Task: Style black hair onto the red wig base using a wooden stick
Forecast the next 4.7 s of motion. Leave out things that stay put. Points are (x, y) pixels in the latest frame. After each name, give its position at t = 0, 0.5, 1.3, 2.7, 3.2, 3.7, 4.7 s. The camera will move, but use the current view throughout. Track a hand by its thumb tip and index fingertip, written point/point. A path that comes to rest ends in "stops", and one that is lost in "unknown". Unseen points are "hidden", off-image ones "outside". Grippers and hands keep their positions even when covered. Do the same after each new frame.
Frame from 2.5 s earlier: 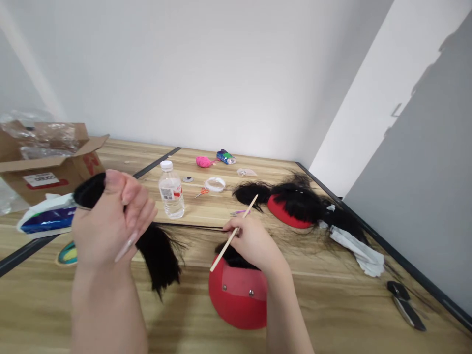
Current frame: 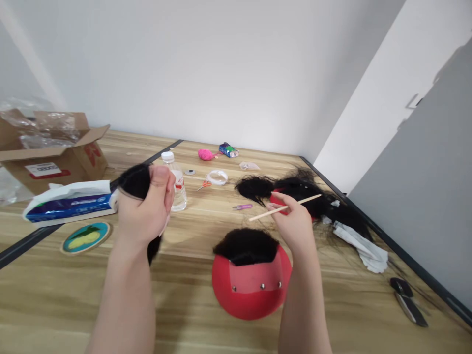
long black hair bundle: (136, 183) (169, 201) (192, 202) (209, 220) (206, 218) (220, 221) (211, 203)
wooden stick: (285, 207) (266, 210) (250, 229) (309, 206) (321, 208) (315, 207) (290, 220)
left hand: (173, 165)/(170, 194) (164, 160)/(168, 185) (217, 207)/(210, 225) (231, 235)/(226, 249) (232, 230)/(218, 250) (240, 231)/(234, 248) (229, 205)/(230, 214)
right hand: (270, 206)/(270, 195) (249, 203)/(249, 196) (222, 204)/(212, 214) (281, 192)/(292, 205) (291, 191)/(298, 207) (282, 190)/(287, 208) (256, 198)/(257, 198)

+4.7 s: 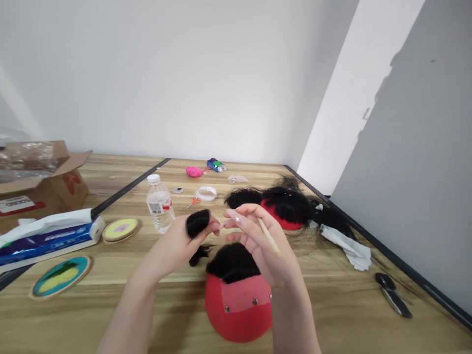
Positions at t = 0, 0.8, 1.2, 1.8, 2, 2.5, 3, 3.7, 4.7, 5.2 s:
long black hair bundle: (197, 223) (207, 232) (209, 232) (202, 234) (201, 233) (192, 230) (193, 232) (200, 232) (192, 224) (197, 225)
wooden stick: (265, 232) (268, 251) (260, 248) (256, 244) (260, 246) (257, 246) (259, 247) (246, 247) (255, 237) (238, 238)
left hand: (215, 223)/(216, 231) (220, 232)/(223, 237) (224, 235)/(235, 227) (223, 242)/(221, 248) (219, 237)/(221, 243) (208, 228)/(212, 224) (210, 232)/(209, 239) (214, 234)/(212, 242) (210, 218)/(207, 232) (215, 222)/(212, 235)
right hand: (234, 215)/(237, 214) (222, 233)/(219, 221) (219, 237)/(220, 222) (220, 236)/(228, 227) (222, 234)/(228, 221) (221, 236)/(225, 221) (224, 234)/(224, 214) (215, 239)/(222, 214) (223, 228)/(224, 207) (213, 226)/(222, 209)

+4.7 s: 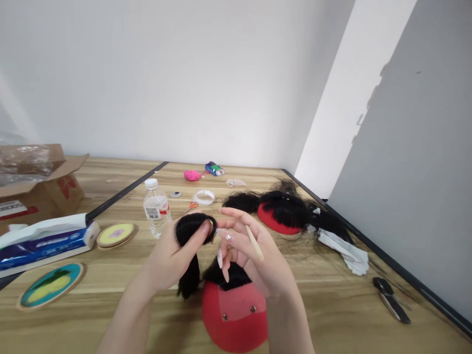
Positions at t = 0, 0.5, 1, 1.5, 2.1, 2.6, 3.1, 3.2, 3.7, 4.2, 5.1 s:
long black hair bundle: (191, 229) (196, 230) (195, 231) (205, 233) (209, 239) (198, 236) (190, 235) (191, 235) (192, 234) (196, 232) (191, 232)
wooden stick: (254, 242) (236, 243) (262, 251) (241, 246) (234, 260) (248, 255) (261, 262) (266, 254) (265, 234) (257, 236) (245, 274)
left hand: (209, 222)/(206, 237) (214, 227)/(211, 239) (211, 228)/(208, 243) (217, 232)/(216, 242) (222, 238)/(220, 249) (217, 233)/(212, 248) (212, 230)/(204, 251) (212, 231)/(204, 251) (211, 231)/(208, 246) (214, 231)/(214, 241) (210, 231)/(206, 244)
right hand: (221, 233)/(223, 212) (211, 231)/(220, 213) (227, 236)/(223, 218) (215, 235)/(222, 212) (221, 238)/(213, 244) (218, 234)/(221, 238) (219, 238)/(216, 240) (222, 237)/(217, 237) (226, 230)/(243, 262) (217, 226)/(216, 240) (205, 238)/(216, 257)

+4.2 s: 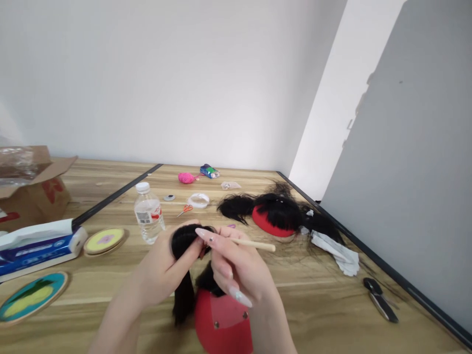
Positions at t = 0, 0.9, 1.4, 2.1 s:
long black hair bundle: (185, 240) (180, 241) (181, 243) (157, 271)
wooden stick: (247, 243) (233, 283) (260, 247) (257, 236)
left hand: (204, 238)/(205, 249) (200, 239)/(196, 252) (201, 239)/(203, 248) (156, 224)/(156, 267)
right hand: (206, 235)/(205, 249) (193, 247)/(206, 266) (220, 226)/(216, 251) (229, 222)/(229, 237)

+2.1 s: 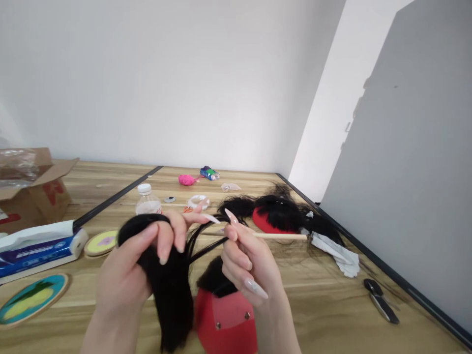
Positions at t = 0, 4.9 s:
long black hair bundle: (164, 267) (158, 241)
wooden stick: (260, 235) (277, 228)
thin black hair strand: (208, 249) (285, 301)
left hand: (163, 222)/(163, 264) (169, 205)/(166, 220)
right hand: (231, 221)/(232, 236) (259, 230)/(260, 233)

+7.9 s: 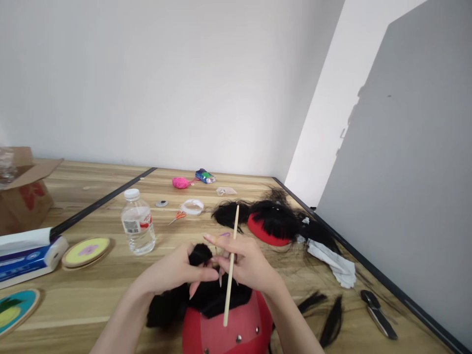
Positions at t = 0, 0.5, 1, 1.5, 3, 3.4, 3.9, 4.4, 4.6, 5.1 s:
long black hair bundle: (199, 256) (198, 267) (204, 262) (207, 257) (209, 251) (207, 252) (203, 238) (200, 219) (210, 223) (196, 241)
wooden stick: (232, 264) (221, 272) (228, 261) (235, 262) (230, 251) (232, 248) (233, 241) (232, 247) (211, 282) (247, 246)
left hand: (218, 273)/(212, 270) (219, 293)/(218, 285) (219, 280)/(219, 273) (210, 262)/(206, 278) (217, 257)/(211, 261) (222, 258)/(221, 248) (212, 238)/(209, 237) (203, 227)/(202, 229) (213, 230)/(211, 231) (173, 221)/(176, 221)
right hand: (216, 260)/(204, 235) (212, 268)/(189, 257) (220, 258)/(200, 248) (218, 261)/(205, 240) (220, 259)/(219, 246) (223, 256)/(223, 243) (215, 244)/(223, 233) (209, 257)/(216, 231) (194, 282)/(194, 255) (230, 229)/(232, 225)

